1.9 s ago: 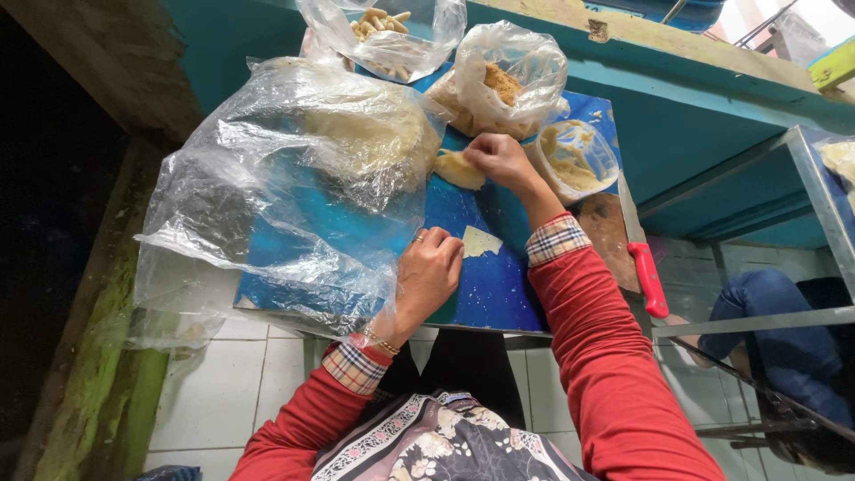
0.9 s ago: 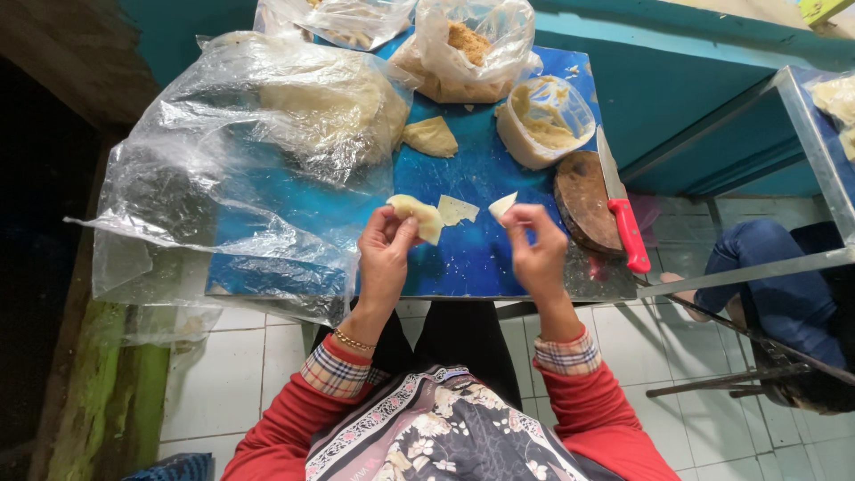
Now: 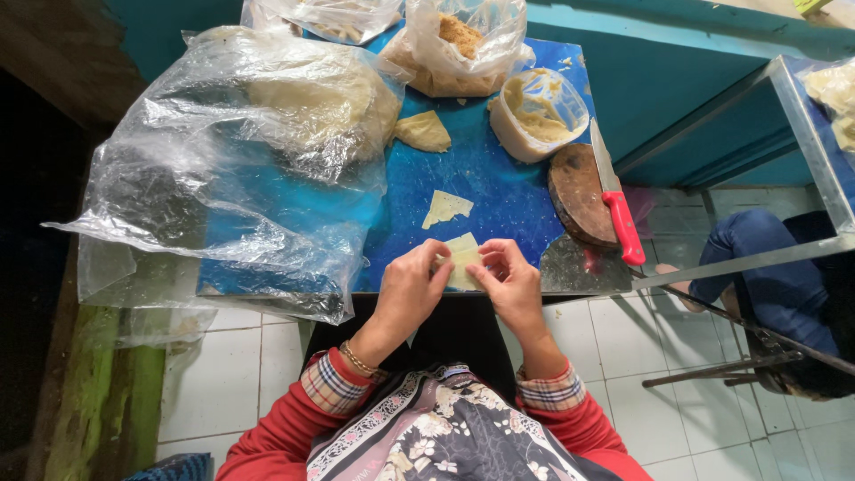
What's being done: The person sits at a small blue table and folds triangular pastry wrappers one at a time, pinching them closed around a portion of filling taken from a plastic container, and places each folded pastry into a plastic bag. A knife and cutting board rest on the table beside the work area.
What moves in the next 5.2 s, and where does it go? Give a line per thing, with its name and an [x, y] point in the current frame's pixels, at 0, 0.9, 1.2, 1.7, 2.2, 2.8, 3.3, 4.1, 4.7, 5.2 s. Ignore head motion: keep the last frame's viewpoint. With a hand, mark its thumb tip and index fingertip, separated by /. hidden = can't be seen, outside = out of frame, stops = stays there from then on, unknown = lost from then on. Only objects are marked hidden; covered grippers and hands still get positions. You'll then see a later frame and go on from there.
right hand: [469, 265]/[480, 251] [540, 156]/[545, 149] [548, 157]/[544, 144] [502, 248]/[473, 228] [499, 273]/[463, 254] [558, 102]/[557, 85] [470, 49]/[474, 42] [460, 12]/[457, 18] [492, 15]/[485, 6] [499, 20]/[494, 22]

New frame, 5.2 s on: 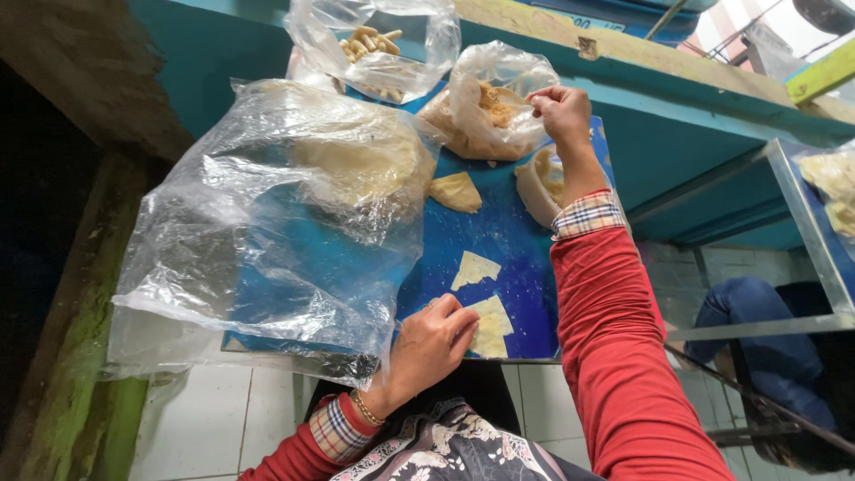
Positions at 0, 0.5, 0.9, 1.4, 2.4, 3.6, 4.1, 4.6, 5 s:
small pale plastic spoon: [518, 110] [527, 134] [502, 321] [497, 333] [500, 104] [500, 104] [500, 104] hidden hidden
left hand: [474, 327]/[472, 322] [465, 321]/[468, 314] [470, 327]/[477, 317] [477, 348]/[484, 340] [459, 336]/[455, 326] [465, 332]/[457, 331] [488, 345]/[483, 338] [475, 349]/[476, 346] [474, 347]/[476, 347]
right hand: [532, 93]/[526, 94] [556, 137]/[547, 135] [537, 321]/[534, 316] [530, 348]/[525, 336] [531, 179]/[536, 172] [498, 349]/[507, 344] [491, 352]/[506, 340] [486, 356]/[496, 340] [488, 351]/[491, 350]

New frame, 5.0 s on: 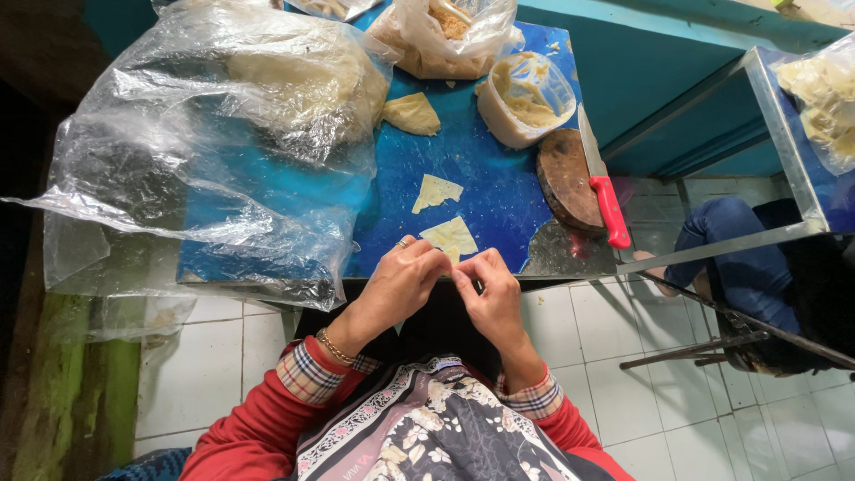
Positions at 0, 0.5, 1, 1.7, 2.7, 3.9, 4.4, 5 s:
left hand: [439, 267]/[441, 266] [442, 265]/[441, 260] [444, 255]/[435, 253] [440, 266]/[436, 266] [446, 271]/[437, 268] [443, 236]/[441, 250] [429, 233]/[434, 229] [449, 266]/[439, 255]
right hand: [455, 272]/[458, 270] [452, 274]/[450, 266] [454, 270]/[456, 262] [452, 273]/[458, 267] [453, 271]/[460, 263] [448, 253]/[455, 233] [418, 70]/[404, 49] [452, 24]/[466, 16]

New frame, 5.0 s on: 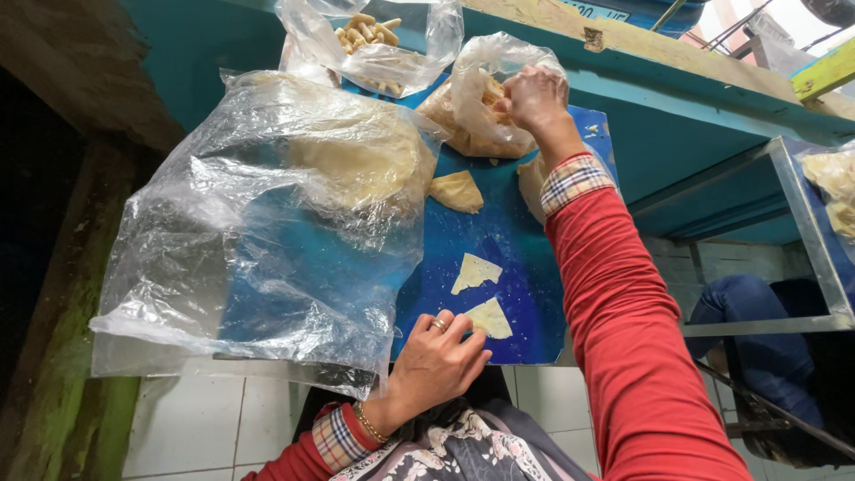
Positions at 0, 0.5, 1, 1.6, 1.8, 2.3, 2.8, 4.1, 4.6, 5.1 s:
small pale plastic spoon: [501, 95] [497, 91] [509, 77] [516, 253] [503, 305] [508, 311] [538, 116] hidden hidden hidden
left hand: [486, 354]/[477, 342] [490, 361]/[476, 350] [488, 353]/[479, 347] [465, 310]/[469, 300] [476, 324]/[488, 314] [480, 338]/[488, 328] [463, 333]/[467, 322] [466, 327]/[461, 321] stops
right hand: [496, 101]/[510, 96] [503, 80]/[501, 82] [543, 70]/[529, 70] [562, 249]/[549, 243] [540, 298]/[530, 293] [551, 309]/[536, 302] [580, 119]/[573, 110] [511, 330]/[518, 322] [505, 322]/[512, 316] [504, 322]/[513, 314]

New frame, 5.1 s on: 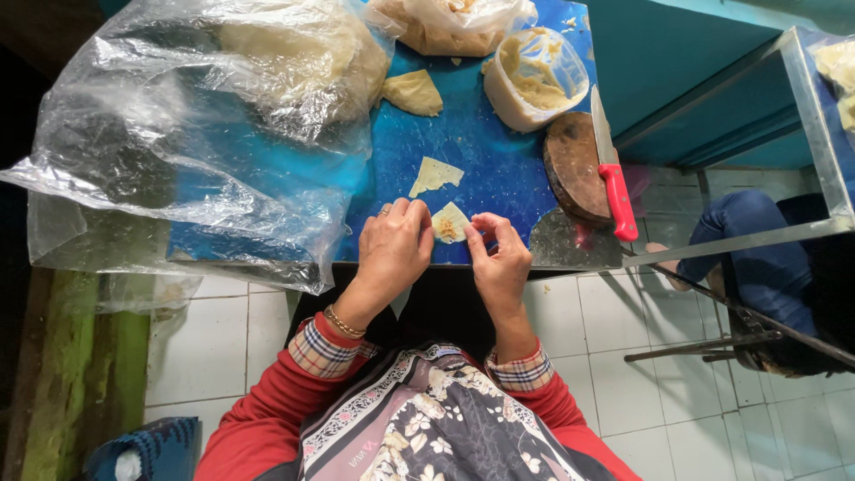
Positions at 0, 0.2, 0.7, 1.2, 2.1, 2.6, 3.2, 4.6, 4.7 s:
left hand: [429, 228]/[423, 223] [434, 225]/[425, 214] [449, 239]/[445, 226] [447, 236]/[442, 233] [447, 225]/[444, 224] [445, 217]/[442, 219] [442, 218]/[441, 216] [446, 228]/[441, 227] [445, 228]/[439, 228]
right hand: [469, 225]/[478, 217] [473, 228]/[475, 217] [462, 241]/[466, 219] [461, 239]/[464, 219] [455, 223]/[461, 219] [452, 221]/[458, 217] [450, 223]/[451, 216] [476, 228]/[446, 215] [486, 226]/[450, 214]

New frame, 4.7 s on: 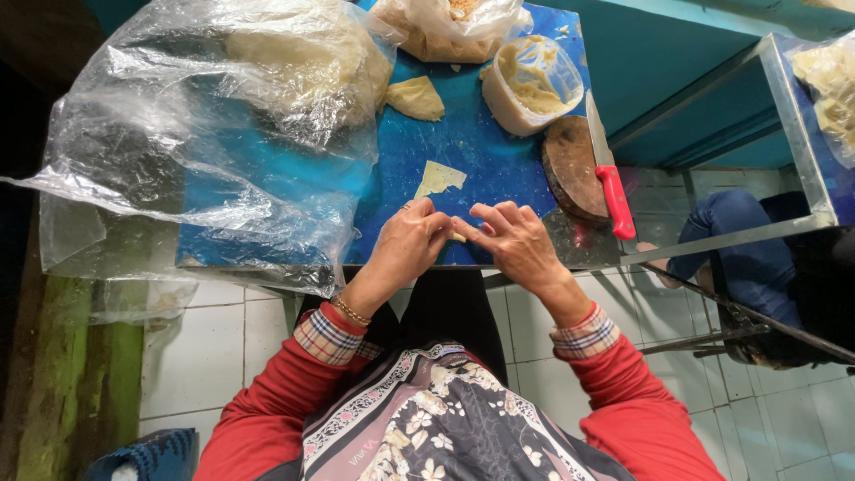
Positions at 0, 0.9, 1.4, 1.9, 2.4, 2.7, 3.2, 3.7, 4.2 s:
pale triangular pastry wrapper: [457, 235] [455, 224] [447, 211] hidden hidden hidden hidden hidden hidden
ragged pale pastry wrappers: hidden hidden hidden hidden hidden hidden hidden [456, 124] [455, 192]
left hand: [448, 230]/[442, 231] [442, 232]/[442, 233] [430, 202]/[437, 187] [430, 213]/[431, 201] [434, 211]/[431, 201] [431, 209]/[430, 203] [428, 177]/[432, 171] [443, 147]/[439, 134] [431, 196]/[438, 200]
right hand: [488, 228]/[454, 217] [456, 235]/[461, 228] [449, 234]/[453, 208] outside [408, 95]/[407, 81] [425, 92]/[426, 87] [416, 75]/[417, 74] [464, 130]/[462, 118] [489, 183]/[480, 180]

